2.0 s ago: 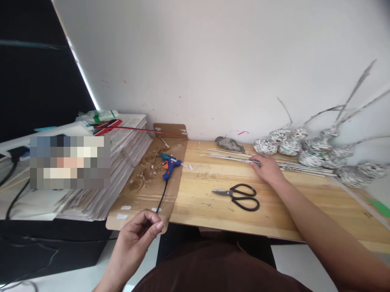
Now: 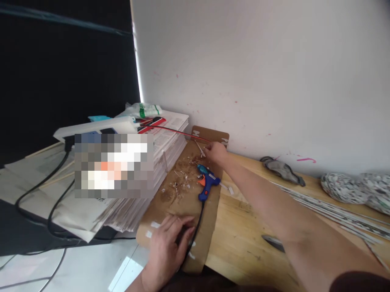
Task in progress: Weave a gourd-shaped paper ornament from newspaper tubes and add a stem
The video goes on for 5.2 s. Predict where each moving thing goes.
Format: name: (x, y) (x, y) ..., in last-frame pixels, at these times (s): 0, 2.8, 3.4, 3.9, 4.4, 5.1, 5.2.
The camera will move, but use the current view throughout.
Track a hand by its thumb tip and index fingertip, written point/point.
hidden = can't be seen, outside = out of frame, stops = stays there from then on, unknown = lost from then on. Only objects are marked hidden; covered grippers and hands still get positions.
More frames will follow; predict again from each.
short paper tube offcuts: outside outside outside (373, 256) (340, 238) (200, 162) (200, 162)
right hand: (205, 149)/(205, 153) (370, 236)/(359, 234) (366, 245)/(357, 243) (343, 239)/(338, 242) (337, 236)/(336, 242) (207, 151)/(207, 151) (209, 150)/(208, 152)

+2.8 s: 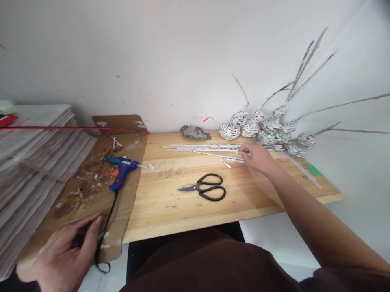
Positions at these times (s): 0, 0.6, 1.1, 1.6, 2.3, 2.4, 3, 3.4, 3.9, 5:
short paper tube offcuts: (227, 161) (228, 160) (223, 161) (219, 161) (107, 152) stops
small white paper scrap: (151, 166) (151, 166) (151, 166) (151, 166) (151, 166) (151, 166) (153, 163) (117, 149) hidden hidden
right hand: (238, 153)/(236, 155) (238, 159)/(236, 160) (228, 162)/(227, 165) (224, 162)/(226, 166) (113, 140)/(116, 140) (115, 138)/(117, 140) (156, 162)/(157, 163) (114, 152)/(121, 148) (108, 139)/(111, 139) (111, 145)/(117, 147)

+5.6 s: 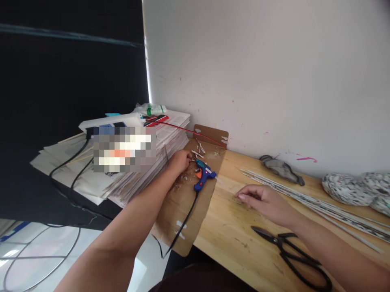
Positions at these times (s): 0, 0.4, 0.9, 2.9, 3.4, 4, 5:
black-handled scissors: (289, 251) (289, 251) (289, 251) (289, 251) (289, 251) (289, 251) outside
left hand: (191, 159)/(191, 158) (192, 157)/(190, 151) (201, 147)/(199, 149) (249, 236)/(251, 240) (249, 238)/(252, 241) (247, 236)/(249, 239) (247, 242)/(244, 236)
right hand: (238, 194)/(236, 199) (249, 206)/(245, 210) (294, 200)/(289, 203) unknown

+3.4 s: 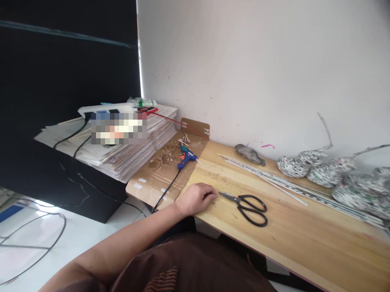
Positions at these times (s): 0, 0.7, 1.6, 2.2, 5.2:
black-handled scissors: (247, 207) (247, 207) (334, 243) (371, 250) (371, 250)
bundle of long newspaper tubes: (292, 187) (292, 187) (292, 187) (292, 187) (275, 175)
left hand: (216, 196)/(218, 199) (214, 195)/(216, 198) (214, 199)/(214, 198) (196, 189)/(201, 182) (215, 189)/(208, 192)

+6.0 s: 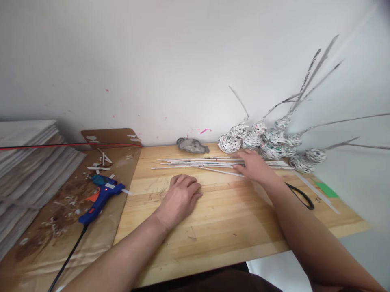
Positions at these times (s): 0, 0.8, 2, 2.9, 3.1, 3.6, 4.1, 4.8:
woven paper gourd with several long spokes: (274, 143) (282, 152) (284, 154) (273, 135) (270, 137) stops
woven paper gourd with one short stem: (232, 140) (232, 140) (232, 140) (232, 140) (232, 140) (232, 140) (229, 133) (228, 139)
left hand: (199, 192)/(201, 189) (199, 192)/(202, 187) (224, 173)/(222, 162) (221, 172)/(223, 168) unknown
right hand: (235, 164)/(234, 158) (258, 153)/(256, 157) (302, 155)/(303, 149) (270, 117)/(264, 114) (271, 122)/(265, 118) (274, 132)/(264, 127) (270, 140)/(261, 130) (282, 155)/(278, 155)

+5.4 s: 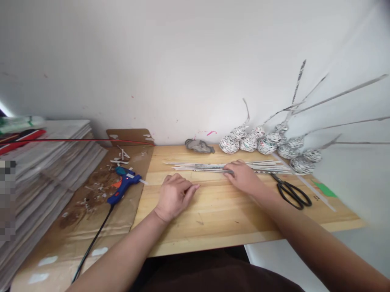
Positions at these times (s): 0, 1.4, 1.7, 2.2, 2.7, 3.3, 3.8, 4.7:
bundle of long newspaper tubes: (230, 168) (223, 167) (224, 169) (219, 166) stops
three long newspaper tubes: hidden hidden hidden (248, 174) (235, 153) (228, 149) (272, 80) (224, 110)
left hand: (197, 185)/(191, 192) (200, 193)/(198, 198) (199, 192)/(196, 197) (200, 192)/(197, 198) (199, 193)/(196, 199) (199, 192)/(196, 198) (193, 184)/(194, 188) (177, 168)/(189, 169)
right hand: (226, 173)/(224, 172) (221, 162)/(218, 165) (224, 161)/(217, 160) (233, 175)/(234, 176) (226, 154)/(225, 154) (222, 151)/(219, 150) (265, 77)/(257, 83) (199, 138)/(199, 139)

